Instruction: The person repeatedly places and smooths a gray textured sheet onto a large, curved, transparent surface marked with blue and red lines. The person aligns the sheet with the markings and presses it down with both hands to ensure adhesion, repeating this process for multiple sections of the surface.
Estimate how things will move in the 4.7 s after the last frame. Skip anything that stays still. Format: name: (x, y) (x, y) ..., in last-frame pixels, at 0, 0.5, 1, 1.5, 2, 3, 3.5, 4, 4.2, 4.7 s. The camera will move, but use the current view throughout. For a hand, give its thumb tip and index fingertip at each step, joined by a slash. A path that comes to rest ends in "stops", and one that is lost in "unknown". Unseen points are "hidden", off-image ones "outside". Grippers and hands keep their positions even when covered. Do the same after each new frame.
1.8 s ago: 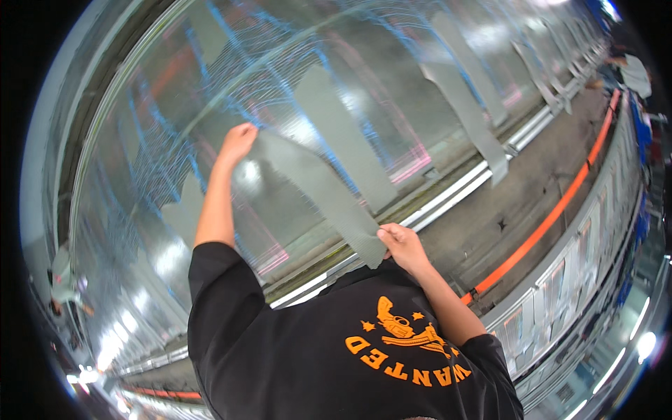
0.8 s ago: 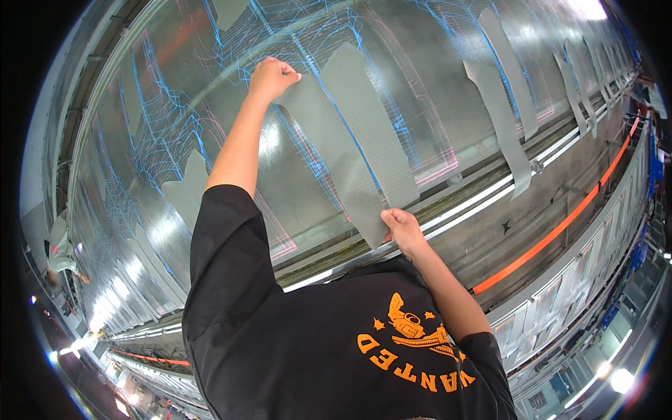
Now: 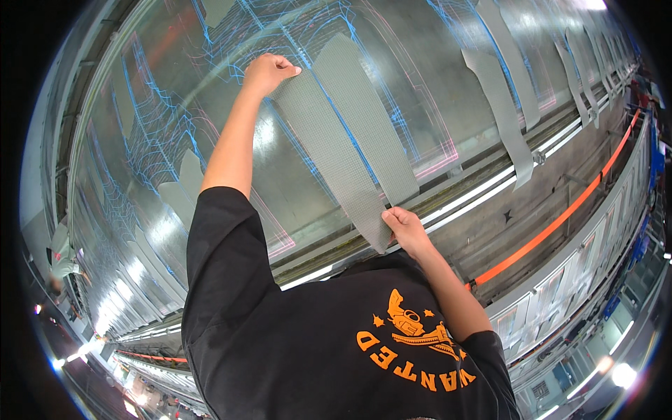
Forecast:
left hand: (301, 71)/(289, 73) (301, 71)/(288, 73) (300, 71)/(288, 72) (304, 72)/(287, 73) (306, 73)/(288, 73) (304, 71)/(285, 68) (304, 71)/(285, 69) (305, 71)/(285, 69) (303, 69)/(284, 58) (353, 132)/(352, 101)

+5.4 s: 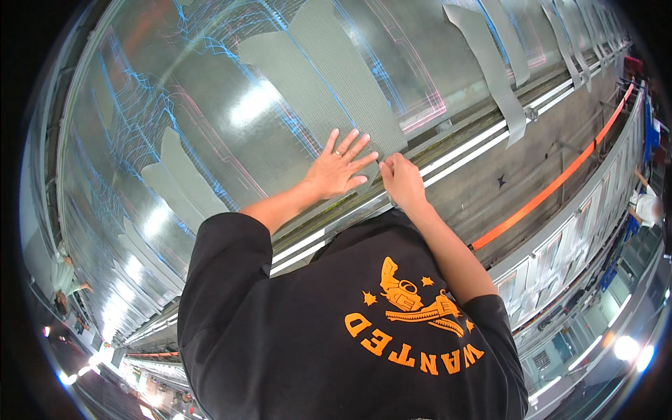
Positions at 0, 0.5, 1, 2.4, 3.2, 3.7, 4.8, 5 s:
gray textured fabric strip: (312, 108) (306, 90) (315, 105) (247, 90) stops
gray textured fabric strip: (491, 68) (491, 68) (491, 68) (512, 80) (468, 36) (466, 43) (469, 37) (465, 36)
left hand: (366, 178)/(376, 152) (356, 140)/(346, 108) (289, 46)/(255, 32) (483, 81)/(487, 100) outside outside outside outside
right hand: (381, 165)/(386, 167) (367, 183)/(371, 173) (414, 181)/(414, 173) (544, 121)/(535, 126) (526, 95)/(519, 100) (517, 95)/(514, 103) (519, 90)/(521, 106) (516, 91)/(518, 106)

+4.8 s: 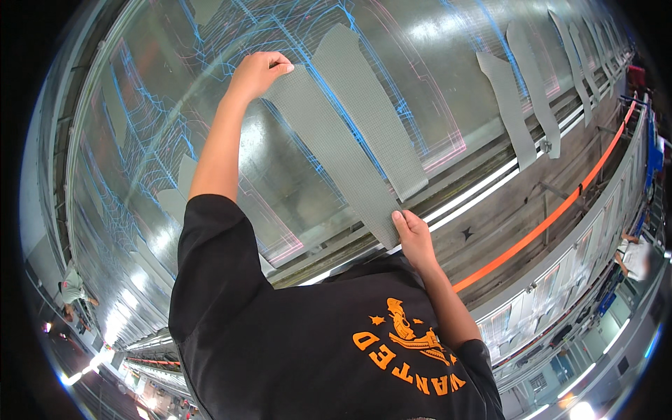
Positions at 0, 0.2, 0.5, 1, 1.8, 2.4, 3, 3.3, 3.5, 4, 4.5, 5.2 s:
gray textured fabric strip: (338, 152) (336, 150) (339, 151) (338, 151) (339, 149) (337, 147) (335, 148) (334, 148) (335, 149) (336, 149) (325, 140) (336, 139)
left hand: (292, 68)/(286, 69) (293, 63)/(285, 63) (297, 65)/(288, 65) (296, 67)/(287, 65) (302, 66)/(287, 65) (305, 66)/(286, 63) (303, 64)/(283, 64) (303, 64)/(283, 64) (303, 64)/(281, 61) (341, 81)/(330, 52) (393, 218)/(406, 192) (345, 113)/(311, 85)
right hand: (394, 213)/(399, 229) (392, 213)/(395, 229) (395, 212)/(396, 227) (394, 212)/(398, 229) (392, 210)/(392, 224) (391, 206)/(390, 220) (391, 204)/(396, 220) (391, 204)/(395, 219) (391, 203)/(395, 219) (390, 203)/(394, 219) (400, 208)/(404, 211) (380, 222)/(388, 212)

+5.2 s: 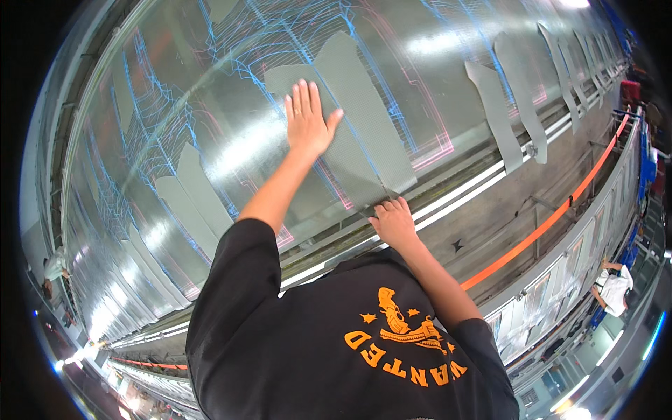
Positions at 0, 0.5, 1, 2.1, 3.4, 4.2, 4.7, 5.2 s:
gray textured fabric strip: (331, 140) (317, 126) (262, 117) stops
gray textured fabric strip: (497, 113) (497, 113) (486, 131) (494, 87) (479, 74) stops
left hand: (340, 113)/(310, 86) (368, 199)/(360, 160) (373, 192)/(341, 169) (442, 16)/(436, 6) (443, 9)/(433, 5) (443, 9)/(433, 6) (443, 10)/(432, 6) (448, 13)/(433, 7)
right hand: (371, 219)/(379, 210) (485, 188)/(483, 184) (499, 172)/(494, 174) (534, 135)/(529, 135) (511, 127)/(506, 131) stops

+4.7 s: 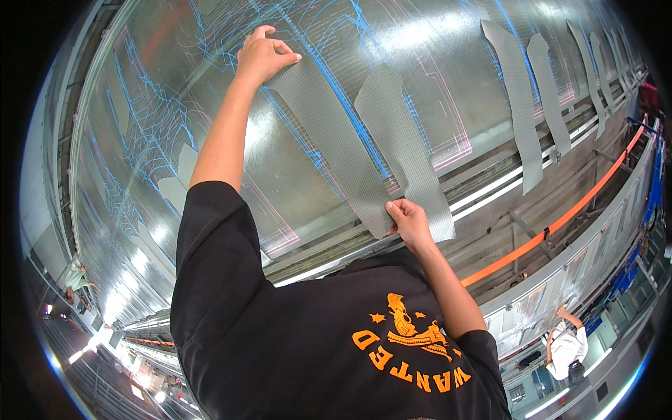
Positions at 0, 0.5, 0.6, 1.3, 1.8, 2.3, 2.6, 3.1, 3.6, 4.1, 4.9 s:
gray textured fabric strip: (338, 143) (339, 144) (340, 144) (341, 143) (341, 143) (343, 143) (343, 146) (340, 145) (349, 161) (341, 151) (338, 164)
left hand: (298, 58)/(287, 56) (306, 60)/(288, 57) (306, 59)/(288, 56) (304, 57)/(284, 56) (306, 57)/(284, 56) (308, 60)/(288, 29) (339, 115)/(337, 81) unknown
right hand: (388, 203)/(385, 210) (388, 202)/(386, 210) (388, 201)/(387, 211) (391, 198)/(391, 209) (391, 196)/(391, 208) (391, 195)/(392, 208) (391, 196)/(394, 209) (392, 196)/(394, 208) (387, 206)/(389, 216) (382, 208)/(385, 223) (363, 220)/(373, 242)

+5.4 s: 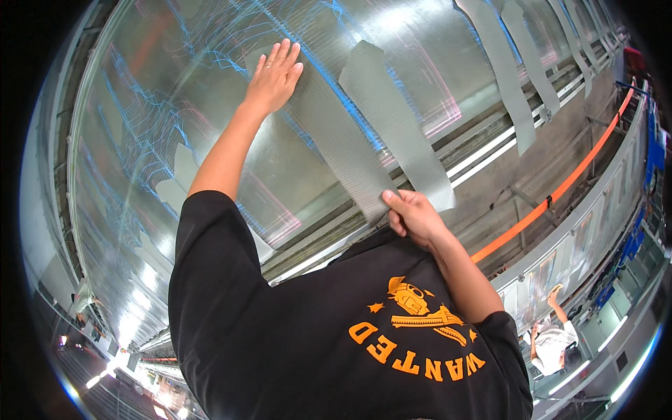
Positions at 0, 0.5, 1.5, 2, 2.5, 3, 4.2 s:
gray textured fabric strip: (334, 134) (337, 127) (317, 116) (325, 115) (319, 108) stops
gray textured fabric strip: (397, 124) (397, 124) (397, 124) (397, 124) (404, 132) (393, 135) (410, 118)
right hand: (387, 189)/(394, 210) (388, 176)/(390, 198) (391, 180)/(393, 196) (455, 180)/(456, 182) (448, 198)/(446, 201) (439, 212)/(427, 211) (353, 52)/(359, 32)

